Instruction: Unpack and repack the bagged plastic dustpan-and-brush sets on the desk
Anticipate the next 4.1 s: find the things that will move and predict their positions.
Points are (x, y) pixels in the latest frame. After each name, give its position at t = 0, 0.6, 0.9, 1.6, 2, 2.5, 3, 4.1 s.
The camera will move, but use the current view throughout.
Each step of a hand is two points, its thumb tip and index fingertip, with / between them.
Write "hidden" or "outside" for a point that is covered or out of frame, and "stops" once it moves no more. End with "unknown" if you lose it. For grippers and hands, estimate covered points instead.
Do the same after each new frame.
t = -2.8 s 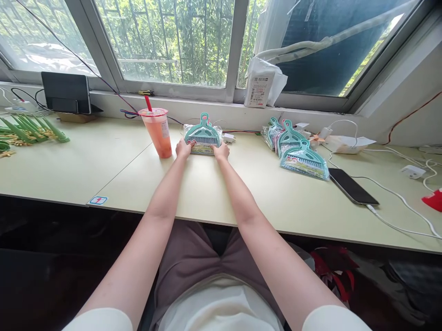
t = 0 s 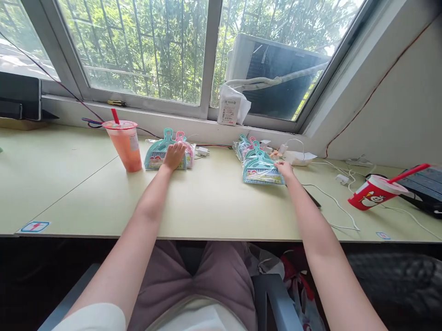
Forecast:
bagged teal dustpan-and-brush set: (164, 154) (172, 168) stops
teal plastic dustpan: (262, 169) (233, 157) (216, 157) (211, 149) (212, 153) (210, 153) (208, 156) (229, 151)
small teal hand brush: (262, 169) (233, 157) (216, 157) (212, 150) (213, 154) (210, 153) (209, 156) (230, 151)
colorful paper label card: (262, 177) (233, 168) (215, 168) (215, 159) (216, 162) (215, 159) (215, 161) (236, 155)
clear plastic bag: (262, 171) (233, 159) (216, 159) (213, 151) (214, 153) (210, 152) (207, 150) (169, 150)
left hand: (186, 151)/(190, 151) (199, 144)/(199, 144) (211, 156)/(210, 156) (204, 154)/(203, 150) (192, 145)/(200, 151) (184, 145)/(191, 144) (177, 138)/(184, 139) (157, 141)/(150, 129)
right hand: (275, 165)/(278, 166) (246, 150)/(246, 150) (231, 152)/(233, 146) (221, 157)/(222, 162) (222, 159)/(227, 155) (221, 157)/(224, 152) (222, 159)/(223, 155) (241, 156)/(244, 150)

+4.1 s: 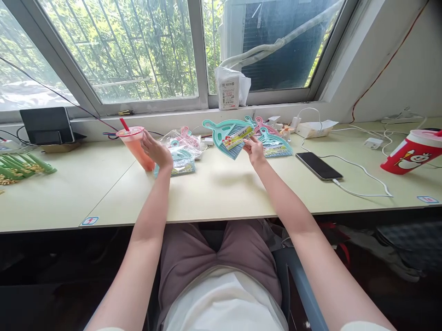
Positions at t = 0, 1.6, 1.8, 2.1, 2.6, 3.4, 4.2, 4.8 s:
teal plastic dustpan: (230, 136) (218, 152) (211, 144) (216, 166) (216, 172) (222, 163) (225, 172) (223, 162)
small teal hand brush: (231, 136) (223, 153) (243, 151) (249, 158) (246, 169) (222, 161) (225, 171) (222, 162)
left hand: (161, 141)/(152, 131) (213, 148)/(214, 149) (199, 139)/(204, 143) (205, 156)/(206, 153) (206, 164)/(205, 163) (217, 150)/(216, 156) (223, 158)/(221, 162) (217, 159)/(216, 159)
right hand: (243, 139)/(245, 132) (221, 141)/(225, 149) (234, 129)/(235, 143) (247, 144)/(250, 148) (248, 159)/(248, 156) (225, 150)/(225, 149) (222, 158)/(223, 158) (242, 158)/(244, 155)

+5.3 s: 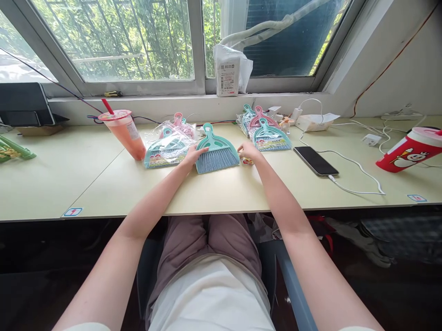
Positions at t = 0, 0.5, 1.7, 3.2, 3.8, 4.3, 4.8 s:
teal plastic dustpan: (216, 153) (216, 149) (212, 136) (211, 145) (213, 142) (209, 142) (214, 133)
small teal hand brush: (215, 153) (215, 149) (213, 137) (212, 144) (213, 142) (210, 142) (214, 133)
colorful paper label card: (247, 161) (245, 138) (219, 143) (218, 148) (220, 145) (216, 145) (220, 138)
clear plastic bag: (170, 143) (170, 143) (170, 143) (170, 138) (170, 133) (177, 126) (178, 110)
left hand: (210, 148)/(209, 146) (208, 145)/(207, 144) (210, 144)/(199, 132) (185, 144)/(188, 140) (170, 134)/(172, 127) (180, 132)/(184, 131) (174, 121)/(183, 119)
right hand: (239, 158)/(237, 153) (243, 140)/(243, 139) (224, 142)/(236, 131) (218, 149)/(220, 146) (220, 146)/(221, 143) (217, 146)/(219, 143) (218, 139)/(222, 138)

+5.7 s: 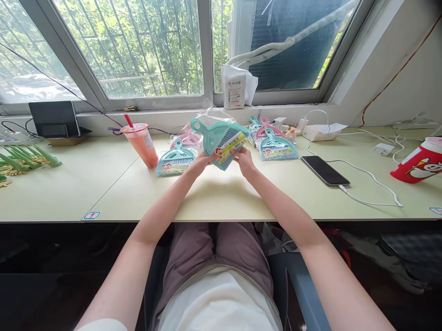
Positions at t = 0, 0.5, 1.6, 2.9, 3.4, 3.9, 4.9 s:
colorful paper label card: (230, 147) (230, 147) (232, 148) (233, 148) (222, 143) (222, 149) (228, 150)
clear plastic bag: (218, 133) (224, 134) (229, 140) (230, 142) (220, 139) (220, 146) (225, 146)
left hand: (221, 155)/(219, 147) (216, 145)/(220, 140) (227, 156)/(226, 151) (229, 157)/(228, 152) (210, 151)/(210, 147) (210, 152)/(212, 151) (220, 159)/(219, 151)
right hand: (229, 150)/(232, 147) (230, 149)/(233, 147) (240, 143)/(246, 136) (240, 143)/(243, 137) (240, 142)/(233, 143) (236, 142)/(236, 146) (240, 145)/(241, 145)

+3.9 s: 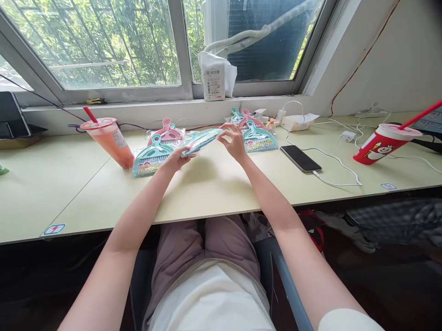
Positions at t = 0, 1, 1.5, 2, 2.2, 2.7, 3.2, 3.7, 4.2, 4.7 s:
teal plastic dustpan: (200, 141) (206, 139) (208, 133) (203, 134) (202, 136) (203, 135) (163, 152) (158, 154) (162, 141) (163, 141)
small teal hand brush: (200, 141) (206, 139) (208, 133) (203, 134) (202, 136) (203, 135) (163, 153) (158, 154) (162, 142) (163, 141)
colorful paper label card: (203, 144) (209, 145) (211, 139) (204, 142) (203, 143) (204, 143) (165, 161) (160, 161) (164, 151) (164, 147)
clear plastic bag: (201, 141) (206, 140) (208, 135) (203, 136) (202, 138) (204, 137) (164, 154) (158, 155) (162, 143) (163, 142)
left hand: (191, 148)/(193, 147) (202, 155)/(201, 146) unknown
right hand: (217, 136)/(217, 140) (221, 139)/(223, 139) (224, 140)/(226, 137) (218, 142)/(221, 138) (212, 143)/(217, 140) (212, 145)/(215, 141) (180, 163)/(181, 157) (172, 163)/(176, 154) (178, 152)/(179, 139) (176, 150)/(183, 140)

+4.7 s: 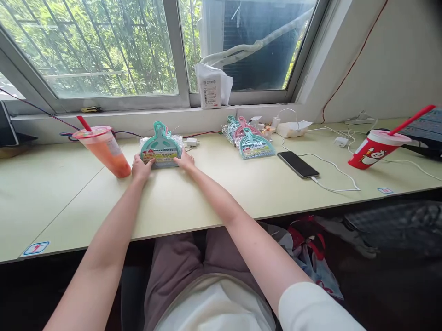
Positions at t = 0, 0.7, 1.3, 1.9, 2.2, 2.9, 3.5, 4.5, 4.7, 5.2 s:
teal plastic dustpan: (161, 149) (162, 150) (162, 149) (162, 149) (162, 148) (162, 152) (164, 154) (162, 161) stops
small teal hand brush: (161, 149) (162, 150) (162, 149) (162, 149) (162, 148) (162, 152) (164, 154) (163, 161) (158, 160) (159, 159)
colorful paper label card: (161, 155) (162, 155) (161, 155) (162, 155) (162, 155) (164, 158) (167, 160) (169, 167) (161, 166) (158, 166)
clear plastic bag: (161, 150) (162, 150) (161, 150) (162, 150) (162, 149) (162, 153) (164, 155) (162, 162) stops
left hand: (155, 160)/(141, 154) (149, 161)/(142, 155) (147, 162)/(142, 154) (147, 161)/(142, 154) (146, 161)/(142, 154) (151, 158)/(141, 147) (160, 156)/(164, 150) (163, 159)/(171, 158) (169, 160)/(176, 160) (214, 171)/(218, 178)
right hand: (173, 158)/(181, 148) (179, 157)/(181, 147) (181, 157)/(181, 147) (181, 158)/(180, 148) (183, 158)/(181, 148) (176, 159)/(182, 148) (171, 163)/(181, 150) (187, 151)/(195, 143) (225, 144)/(227, 135) (264, 148)/(270, 146)

